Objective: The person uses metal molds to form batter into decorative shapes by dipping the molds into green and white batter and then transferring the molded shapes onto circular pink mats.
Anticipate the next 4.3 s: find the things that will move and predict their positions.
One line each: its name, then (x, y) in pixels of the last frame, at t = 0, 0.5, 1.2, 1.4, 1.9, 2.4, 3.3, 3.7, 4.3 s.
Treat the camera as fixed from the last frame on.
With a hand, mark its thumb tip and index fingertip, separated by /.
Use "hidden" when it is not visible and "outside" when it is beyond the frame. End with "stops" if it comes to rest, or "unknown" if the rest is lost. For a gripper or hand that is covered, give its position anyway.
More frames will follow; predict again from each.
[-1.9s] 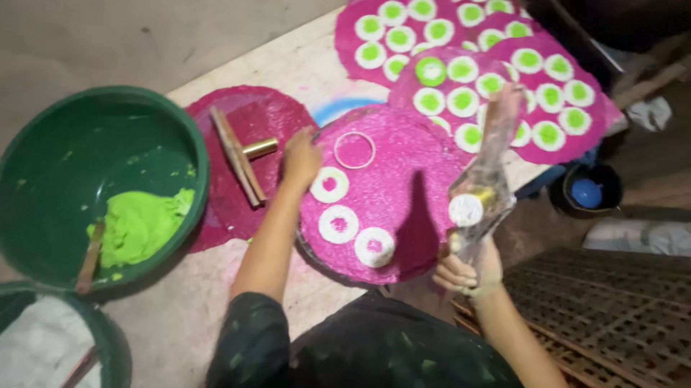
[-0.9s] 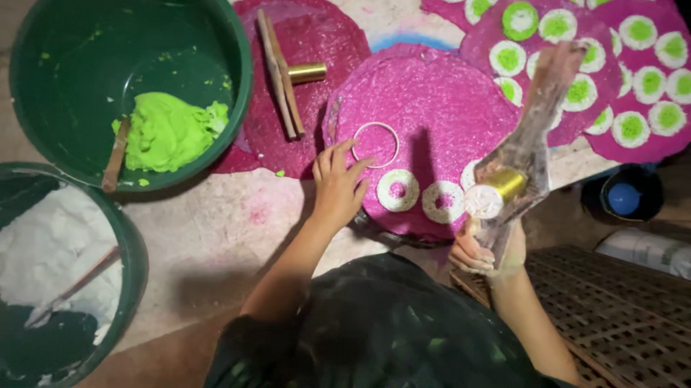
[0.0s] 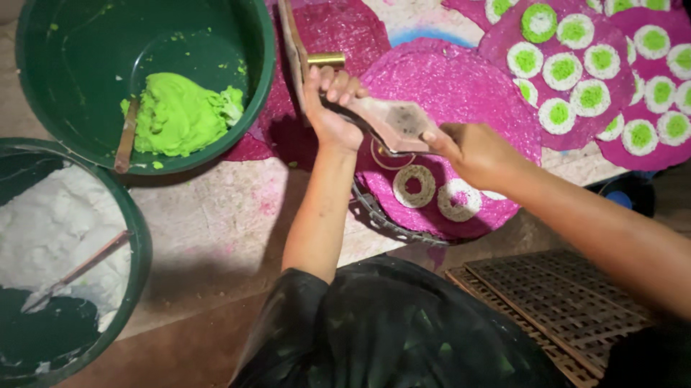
wooden dough press with brass nozzle and white plunger: (394, 124) (427, 110) (446, 129) (445, 302) (433, 274) (462, 209) (454, 209) (449, 208) (264, 203)
misshapen piece of white dough: hidden (408, 154) (408, 154) (408, 154) (408, 154) (408, 154) (408, 154) (408, 154) (398, 144)
left hand: (313, 70)/(326, 90) (351, 55)/(360, 74) (416, 174)/(416, 126) (455, 311)/(481, 278) (402, 273)/(417, 258) (428, 242)/(441, 229) (434, 245)/(451, 223) (432, 243)/(454, 224) (289, 229)/(286, 210)
right hand: (428, 132)/(435, 143) (455, 122)/(471, 129) (482, 180)/(480, 171) (514, 317)/(529, 258) (601, 356)/(607, 322) (590, 233)/(626, 182) (628, 276)/(610, 255) (612, 278)/(576, 256) (407, 143)/(400, 132)

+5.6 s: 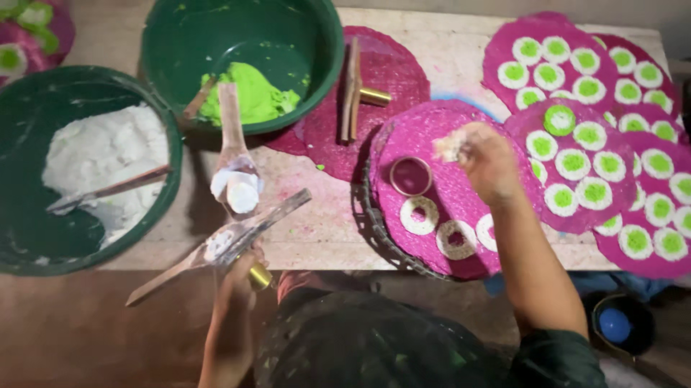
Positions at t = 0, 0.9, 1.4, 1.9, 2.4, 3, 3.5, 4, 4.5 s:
wooden dough press with brass nozzle and white plunger: (230, 228) outside outside outside outside outside outside outside outside
wooden spatula coated in white batter: (110, 189) (110, 189) (110, 189) (110, 189) (110, 189) (83, 203) (88, 197) (121, 206) (86, 232)
left hand: (254, 253)/(257, 240) outside outside outside outside outside outside outside outside
right hand: (463, 140)/(454, 143) (260, 65)/(260, 62) (278, 105)/(281, 108) (284, 109)/(288, 105) (262, 85)/(262, 83) (95, 198)/(93, 192) (68, 210)/(75, 205) (120, 226)/(121, 221) (114, 236)/(115, 231)

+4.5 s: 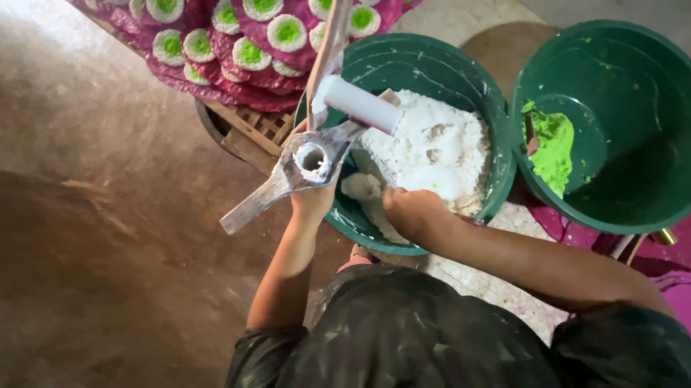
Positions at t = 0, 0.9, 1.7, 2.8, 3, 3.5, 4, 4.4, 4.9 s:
wooden dough press with brass nozzle and white plunger: (316, 153) (386, 150) (394, 124) (406, 143) (392, 147) (389, 144) (379, 146) (412, 167) (405, 154)
wooden spatula coated in white batter: (383, 194) (494, 168) (437, 116) (546, 150) (577, 181) (593, 179) (611, 164) (566, 170) (541, 180)
left hand: (344, 151)/(321, 128) (406, 153)/(389, 113) (408, 130)/(400, 96) (426, 157)/(428, 119) (411, 162)/(402, 122) (412, 156)/(407, 123) (409, 152)/(410, 134) (434, 183)/(428, 149) (421, 164)/(419, 133)
right hand: (401, 215)/(402, 211) (522, 192)/(507, 163) (476, 189)/(466, 146) (465, 160)/(465, 147) (498, 184)/(492, 173) (505, 174)/(497, 164) (576, 175)/(565, 174) (477, 184)/(478, 178) (464, 184)/(467, 177)

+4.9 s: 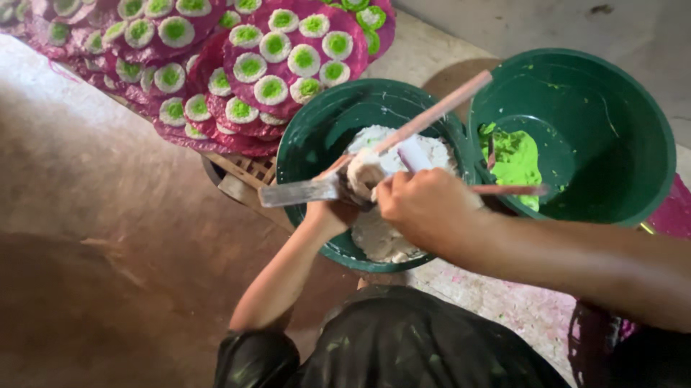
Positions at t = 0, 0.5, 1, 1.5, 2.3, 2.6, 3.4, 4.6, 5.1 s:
wooden dough press with brass nozzle and white plunger: (358, 181) (353, 179) (340, 155) (345, 149) (441, 231) (488, 294) outside outside outside
wooden spatula coated in white batter: (475, 190) (482, 198) (384, 166) (401, 185) hidden hidden (387, 229) stops
left hand: (372, 189)/(370, 161) (371, 197)/(362, 154) (349, 155)/(333, 127) (359, 153)/(347, 124) (425, 263)/(447, 230) (468, 287)/(479, 268) outside outside outside
right hand: (409, 202)/(411, 195) (412, 199)/(412, 190) (401, 191)/(387, 158) (412, 195)/(405, 184) (593, 206)/(625, 123) outside/(588, 386) outside outside outside

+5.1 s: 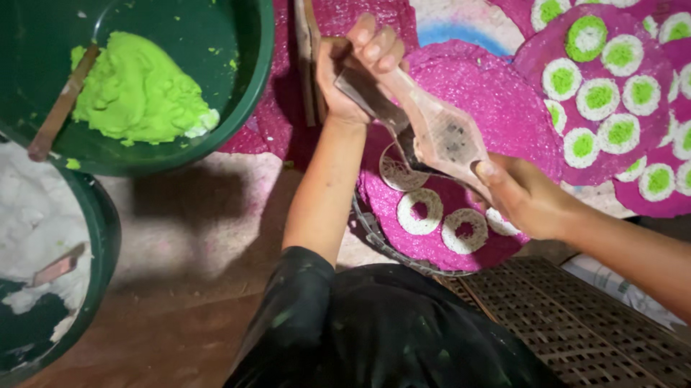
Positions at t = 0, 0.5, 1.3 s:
wooden dough press with brass nozzle and white plunger: (441, 140) (507, 163) (588, 159)
thin white ring mold: (404, 167) (404, 167) (413, 106)
left hand: (333, 42)/(355, 49) (411, 96)/(437, 87) (409, 141)/(424, 62)
right hand: (484, 162)/(470, 189) (548, 186)/(544, 219) (654, 224)/(543, 197)

